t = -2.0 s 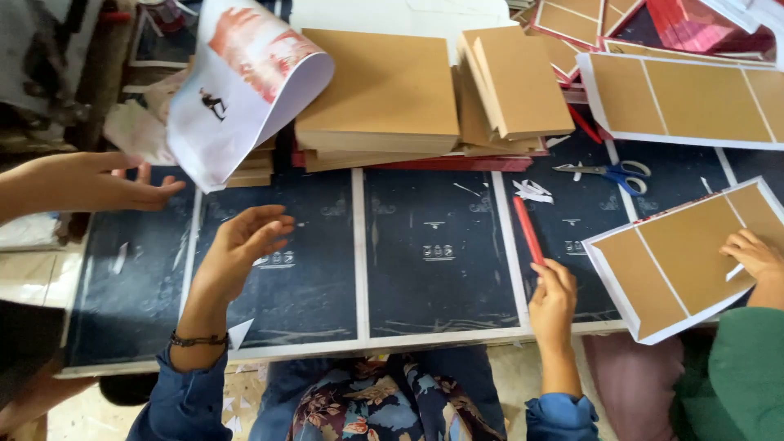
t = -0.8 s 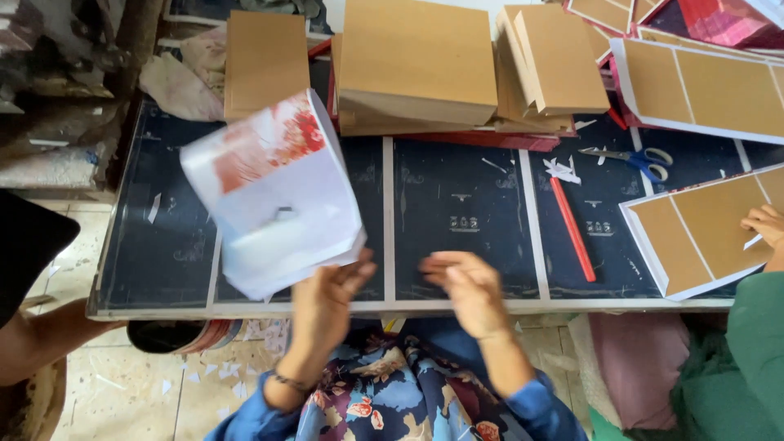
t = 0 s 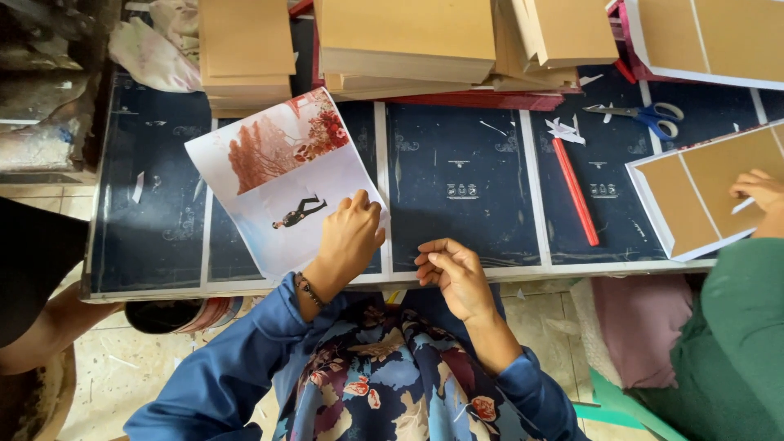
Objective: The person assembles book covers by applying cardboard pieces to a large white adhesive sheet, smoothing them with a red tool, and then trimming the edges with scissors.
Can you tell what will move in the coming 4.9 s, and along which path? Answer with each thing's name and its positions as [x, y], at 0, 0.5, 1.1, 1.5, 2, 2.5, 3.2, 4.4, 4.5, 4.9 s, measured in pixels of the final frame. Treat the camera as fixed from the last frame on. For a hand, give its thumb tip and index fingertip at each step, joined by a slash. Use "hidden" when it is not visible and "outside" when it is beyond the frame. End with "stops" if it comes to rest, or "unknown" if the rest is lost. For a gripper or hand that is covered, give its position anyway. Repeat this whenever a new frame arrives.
white cover sheet with printed side: [288, 184] [285, 181] [290, 181] [354, 205] [351, 206] [395, 191] [354, 206] [317, 208] stops
narrow cardboard piece: [573, 18] [573, 18] [573, 18] [573, 18] [573, 18] [573, 18] [573, 18] outside [577, 4] [493, 144]
left hand: [379, 232]/[371, 219] [381, 224]/[373, 207] [369, 212]/[366, 209] [391, 212]/[384, 211] [446, 212]/[421, 207] [322, 159]/[330, 165] [185, 169]/[185, 164] [212, 182]/[216, 170] [267, 174]/[274, 157] [456, 208]/[447, 179]
right hand: [429, 255]/[421, 247] [426, 256]/[419, 247] [411, 253]/[407, 245] [420, 238]/[426, 219] [431, 229]/[442, 225] [485, 201]/[485, 189] [528, 170]/[520, 165] [564, 10]/outside outside [524, 202]/[546, 177]

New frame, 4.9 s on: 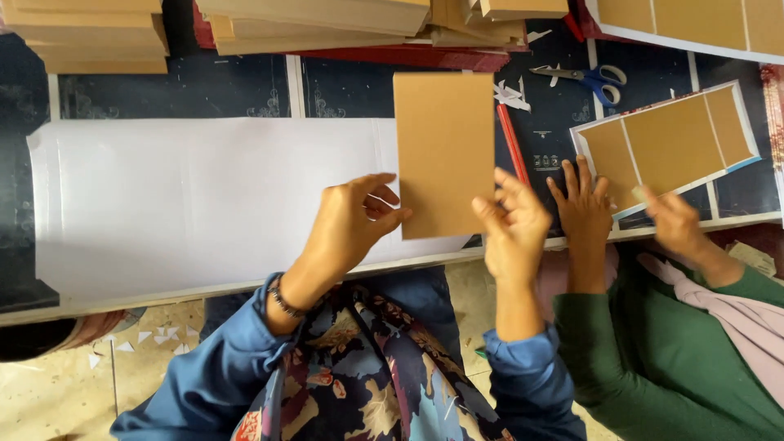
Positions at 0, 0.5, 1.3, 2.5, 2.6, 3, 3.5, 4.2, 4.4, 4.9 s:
narrow cardboard piece: [445, 154] [422, 188] [419, 188] [412, 196] [412, 196] [412, 197] [412, 198] [410, 197] [412, 198] [441, 205]
left hand: [405, 214]/[393, 179] [378, 242]/[376, 212] [377, 241]/[373, 212] [377, 247]/[377, 206] [374, 244]/[376, 206] [374, 235]/[383, 213] [370, 245]/[370, 210] [366, 242]/[366, 211] [370, 238]/[370, 212] outside
right hand: [476, 200]/[500, 172] [444, 225]/[464, 200] [441, 223]/[459, 199] [439, 225]/[454, 202] [439, 226]/[454, 202] [437, 228]/[450, 205] [446, 218]/[451, 192] [444, 217]/[450, 189] [446, 217]/[455, 191] [477, 206]/[485, 194]

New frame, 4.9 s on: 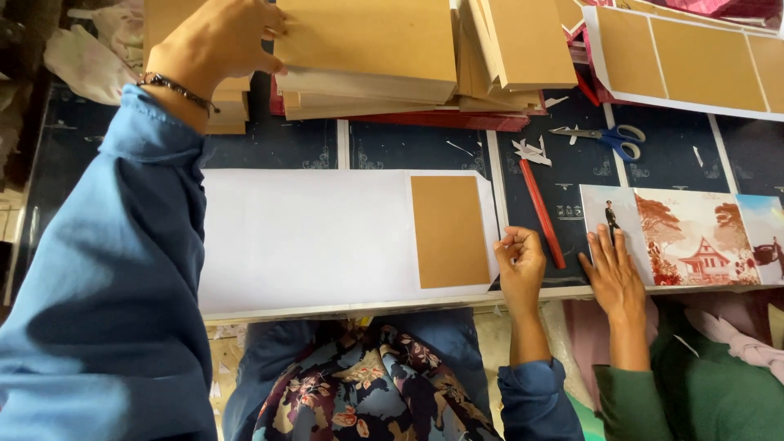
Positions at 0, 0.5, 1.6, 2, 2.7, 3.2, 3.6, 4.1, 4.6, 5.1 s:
large cardboard piece: [365, 27] [381, 17] [343, 250] [341, 251] [351, 243] [360, 239] [364, 237] [368, 240] [348, 244] [329, 245]
left hand: [281, 74]/[283, 23] [284, 48]/[275, 48] [274, 304]/[279, 270] [272, 304]/[278, 271] [263, 298]/[265, 263] [264, 295]/[264, 262] [263, 295]/[262, 262] [265, 297]/[265, 262] [271, 300]/[277, 268] [271, 308]/[276, 268]
right hand: [499, 243]/[507, 232] [513, 235]/[518, 227] [430, 277]/[444, 244] [429, 277]/[443, 245] [425, 275]/[428, 250] [426, 274]/[427, 249] [424, 275]/[427, 249] [427, 277]/[432, 242] [431, 281]/[431, 245] [429, 280]/[429, 251]

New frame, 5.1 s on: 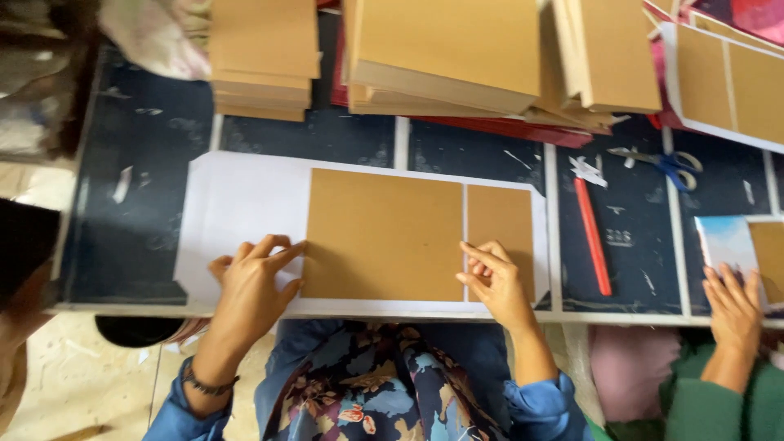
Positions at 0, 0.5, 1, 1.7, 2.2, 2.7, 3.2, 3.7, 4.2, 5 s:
large cardboard piece: [385, 236] [376, 235] [410, 229] stops
medium cardboard piece: [265, 29] [265, 29] [267, 30] [270, 32] [278, 21] [288, 104] [300, 207] [295, 223] stops
left hand: [297, 287]/[305, 248] [293, 278]/[306, 251] [304, 279]/[313, 252] [247, 62]/[230, 26] [249, 56]/[241, 9] unknown
right hand: [457, 276]/[461, 247] [472, 266]/[463, 240] [469, 261]/[469, 235] [487, 249]/[484, 233] [490, 247]/[488, 233] [467, 239]/[463, 225] [347, 270]/[353, 252] [332, 280]/[337, 263] [334, 279]/[339, 262] [339, 280]/[336, 248]

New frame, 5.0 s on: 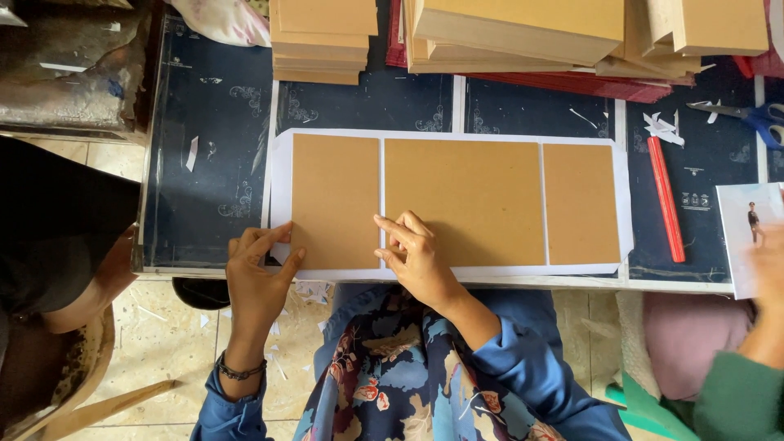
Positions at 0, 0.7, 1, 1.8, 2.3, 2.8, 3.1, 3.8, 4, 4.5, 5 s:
medium cardboard piece: [336, 202] [326, 205] [328, 199] [323, 188] stops
red smoothing stick: [666, 200] [666, 200] [666, 200] [666, 200] [666, 200] [422, 212] [354, 161] [545, 166] [541, 200] [628, 182] [644, 189]
left hand: [303, 255]/[289, 226] [264, 239]/[280, 220] [288, 252]/[285, 218] [279, 258]/[286, 219] [269, 241]/[271, 215] [338, 280]/[348, 263] [333, 283]/[342, 270] [330, 274]/[335, 263] [327, 268]/[337, 250] [326, 247]/[327, 243] [311, 241]/[305, 241]
right hand: [378, 253]/[374, 221] [387, 232]/[379, 213] [371, 259]/[371, 219] [373, 252]/[369, 216] [555, 166]/[568, 153] [430, 214]/[413, 212] [342, 164]/[321, 157] [528, 170]/[519, 147] [535, 199]/[531, 172] [623, 183]/[627, 152] [613, 199]/[617, 186]

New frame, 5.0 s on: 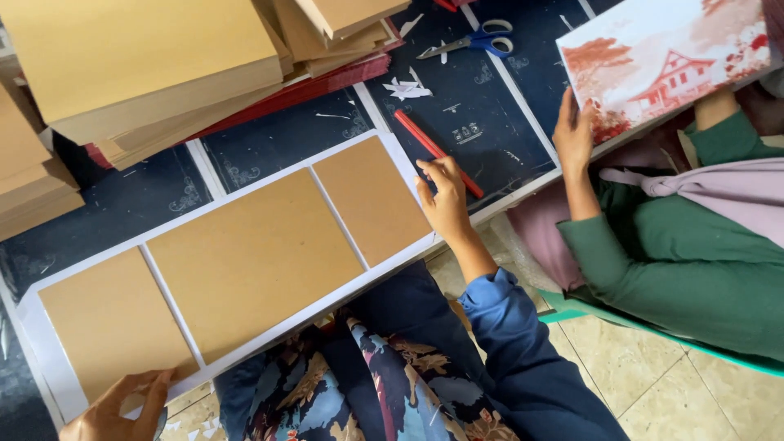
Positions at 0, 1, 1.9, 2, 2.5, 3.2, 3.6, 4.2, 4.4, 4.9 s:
red smoothing stick: [439, 153] [439, 153] [439, 153] [439, 153] [439, 153] [422, 151] [357, 201] [175, 320] [172, 339] [446, 147]
left hand: [163, 375]/[160, 377] [161, 360]/[156, 374] [162, 359]/[156, 373] [162, 359]/[157, 372] [165, 362]/[156, 368] [278, 345]/[265, 313] [278, 348]/[271, 321] outside/[31, 435] outside/[40, 433] [86, 420]/[75, 409]
right hand: [420, 174]/[417, 161] [406, 184]/[411, 163] [408, 182]/[410, 165] [408, 182]/[410, 164] [413, 180]/[412, 163] [418, 154]/[407, 130] [345, 203]/[319, 191] [170, 313]/[121, 329] [126, 333]/[153, 338] [447, 150]/[433, 121]

